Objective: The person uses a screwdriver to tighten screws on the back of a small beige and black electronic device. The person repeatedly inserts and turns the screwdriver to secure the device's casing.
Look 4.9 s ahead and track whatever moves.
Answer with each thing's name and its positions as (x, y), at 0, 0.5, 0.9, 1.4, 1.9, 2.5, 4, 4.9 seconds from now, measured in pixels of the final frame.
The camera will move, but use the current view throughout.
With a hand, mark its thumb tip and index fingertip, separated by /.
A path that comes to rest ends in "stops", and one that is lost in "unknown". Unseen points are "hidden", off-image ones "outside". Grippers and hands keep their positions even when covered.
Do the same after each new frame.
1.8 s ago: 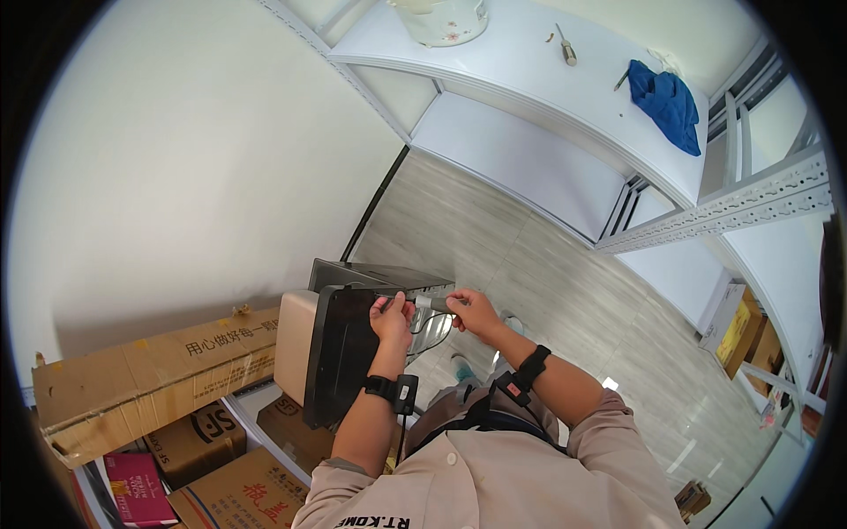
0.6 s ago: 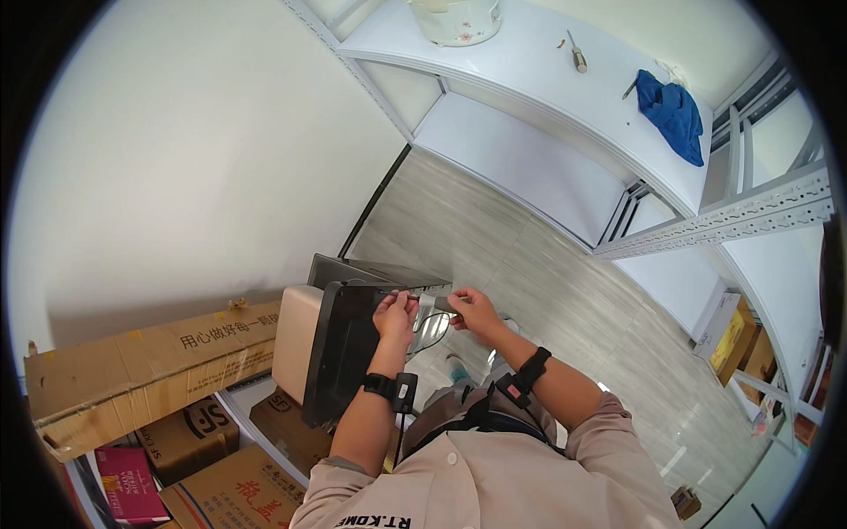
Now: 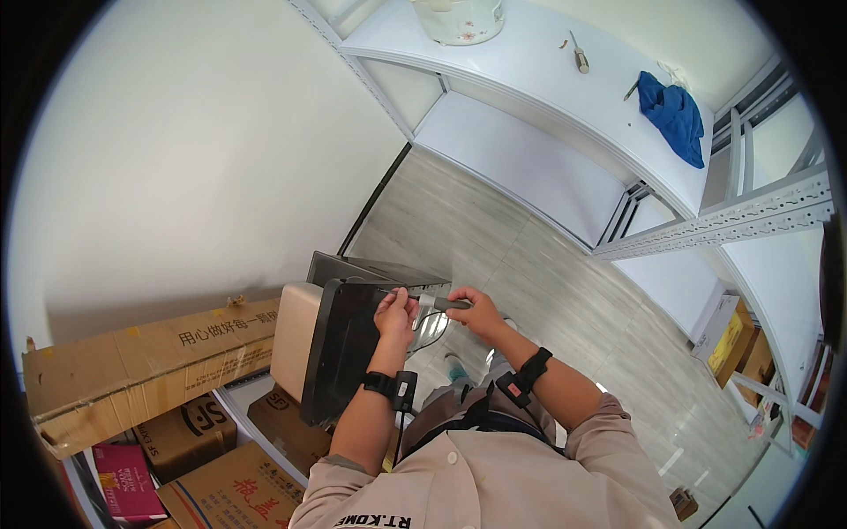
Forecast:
grey-handled screwdriver with silver collar: (433, 302) (433, 300) (433, 301) (460, 297) (591, 249) (656, 217) (636, 155) (646, 154)
left hand: (402, 288)/(400, 291) (404, 289)/(395, 288) (377, 288)/(387, 288) (401, 276)/(405, 276) (526, 200)/(526, 194) (584, 128)/(584, 125) (555, 154)/(552, 147) (550, 150)/(547, 145)
right hand: (448, 312)/(449, 301) (452, 296)/(451, 296) (453, 299)/(452, 300) (482, 294)/(480, 296) (613, 257)/(606, 252) (677, 237)/(671, 232) (654, 166)/(652, 169) (664, 166)/(661, 170)

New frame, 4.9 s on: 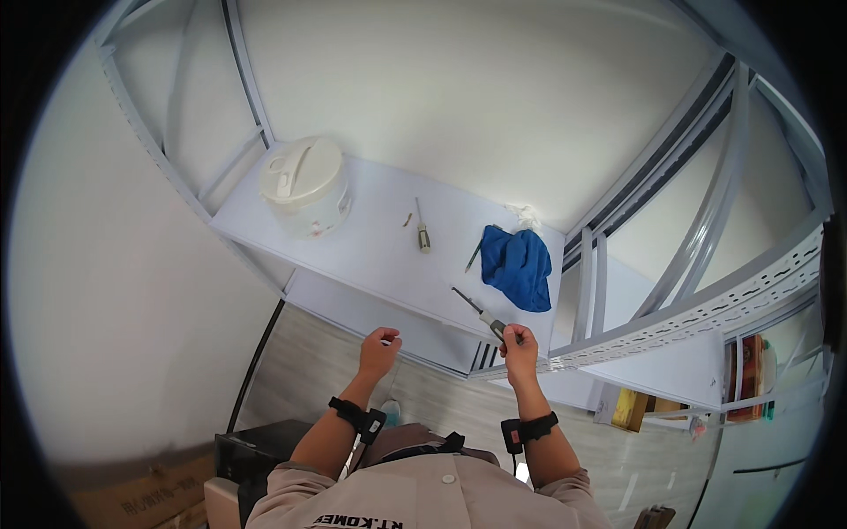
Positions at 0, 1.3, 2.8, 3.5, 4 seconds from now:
grey-handled screwdriver with silver collar: (490, 320) (514, 354) (338, 522) outside outside
left hand: (399, 338)/(396, 331) (452, 296)/(453, 296) (290, 514)/(290, 508) outside/(266, 519) outside/(265, 521)
right hand: (507, 327)/(506, 329) (534, 366)/(532, 365) outside/(349, 521) outside outside

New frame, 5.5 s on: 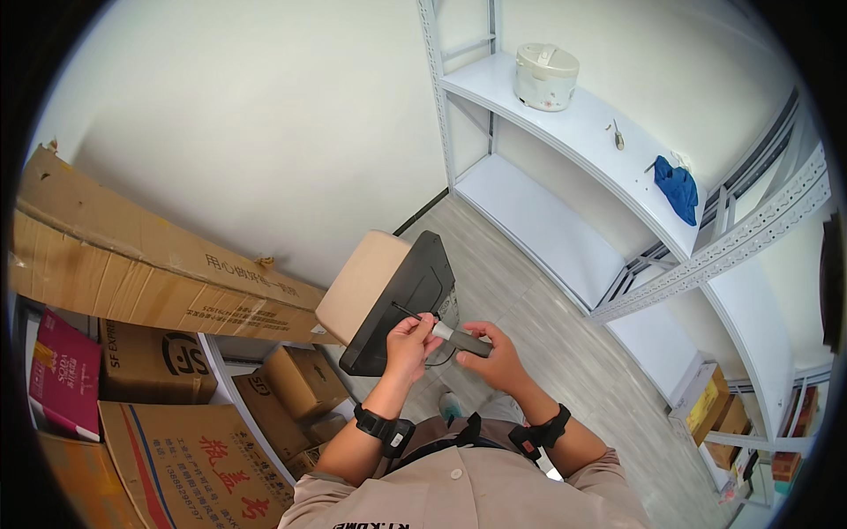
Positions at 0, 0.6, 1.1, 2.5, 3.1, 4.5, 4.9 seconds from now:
right hand: (464, 352)/(466, 330) (465, 346)/(458, 334) (477, 336)/(466, 335) (467, 349)/(464, 333) (472, 344)/(469, 331) (472, 335)/(466, 332) (466, 344)/(465, 330)

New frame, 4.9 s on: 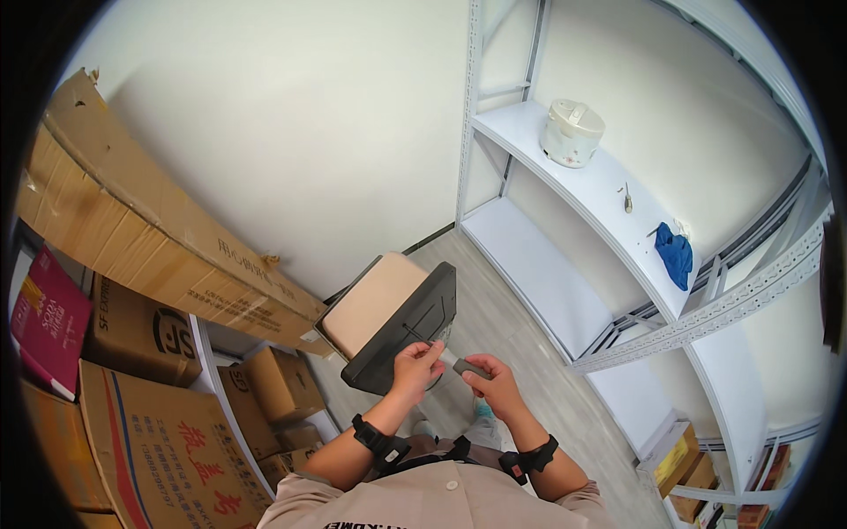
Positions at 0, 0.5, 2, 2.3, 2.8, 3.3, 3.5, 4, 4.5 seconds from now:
left hand: (439, 343)/(437, 349) (438, 346)/(439, 341) (436, 343)/(437, 342) (433, 345)/(436, 340) (435, 342)/(437, 349) (436, 346)/(433, 338) (436, 347)/(417, 332) stops

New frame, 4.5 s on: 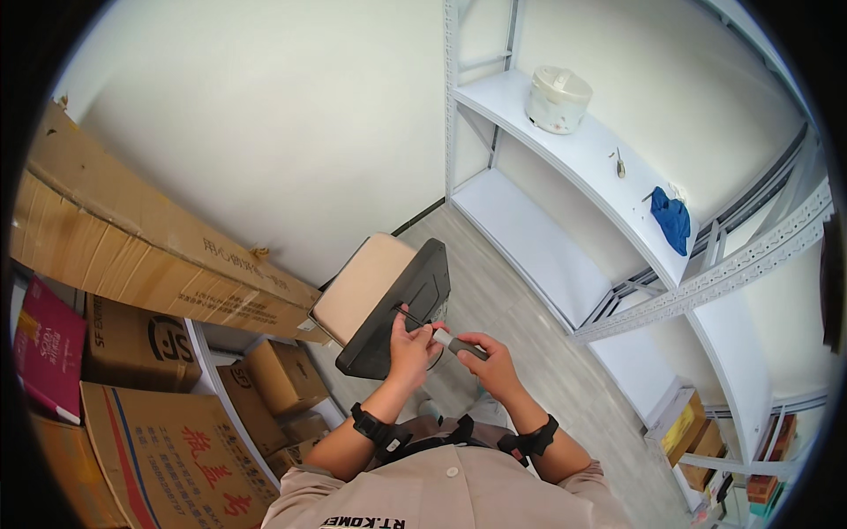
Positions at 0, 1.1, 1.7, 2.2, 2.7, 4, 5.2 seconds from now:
left hand: (427, 325)/(408, 308) (420, 322)/(419, 315) (418, 315)/(421, 321) (409, 323)/(412, 317) (410, 324)/(414, 325) (433, 329)/(434, 323) (416, 311)/(409, 308)
right hand: (461, 355)/(460, 340) (458, 353)/(458, 340) (465, 349)/(464, 337) (455, 362)/(457, 347) (451, 364)/(456, 342) (473, 338)/(466, 336) (470, 339)/(475, 326)

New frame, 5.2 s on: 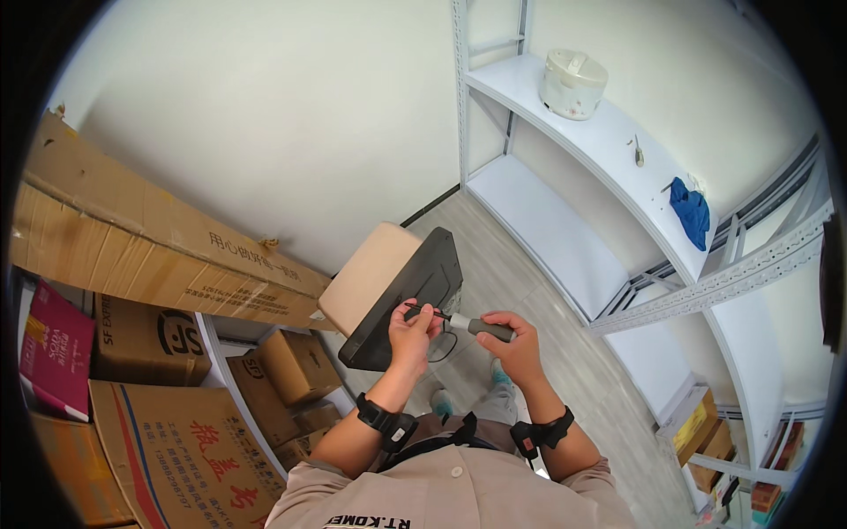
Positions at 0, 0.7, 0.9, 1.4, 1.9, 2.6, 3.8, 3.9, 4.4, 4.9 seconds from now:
grey-handled screwdriver with silver collar: (462, 323) (456, 324) (454, 326) (454, 327) (454, 327) (454, 331) stops
left hand: (426, 304)/(418, 301) (420, 302)/(418, 302) (418, 303)/(417, 303) (422, 311)/(425, 312) (392, 309)/(389, 288) (397, 311)/(392, 289) (443, 325)/(446, 332) (442, 326)/(448, 328) (441, 323)/(447, 319) (444, 328)/(449, 316)
right hand: (480, 335)/(486, 321) (475, 339)/(479, 324) (473, 340)/(474, 329) (470, 348)/(472, 329) (471, 349)/(472, 327) (471, 348)/(471, 333) (471, 353)/(479, 333) (479, 345)/(482, 333) (471, 357)/(475, 335) (475, 347)/(474, 341)

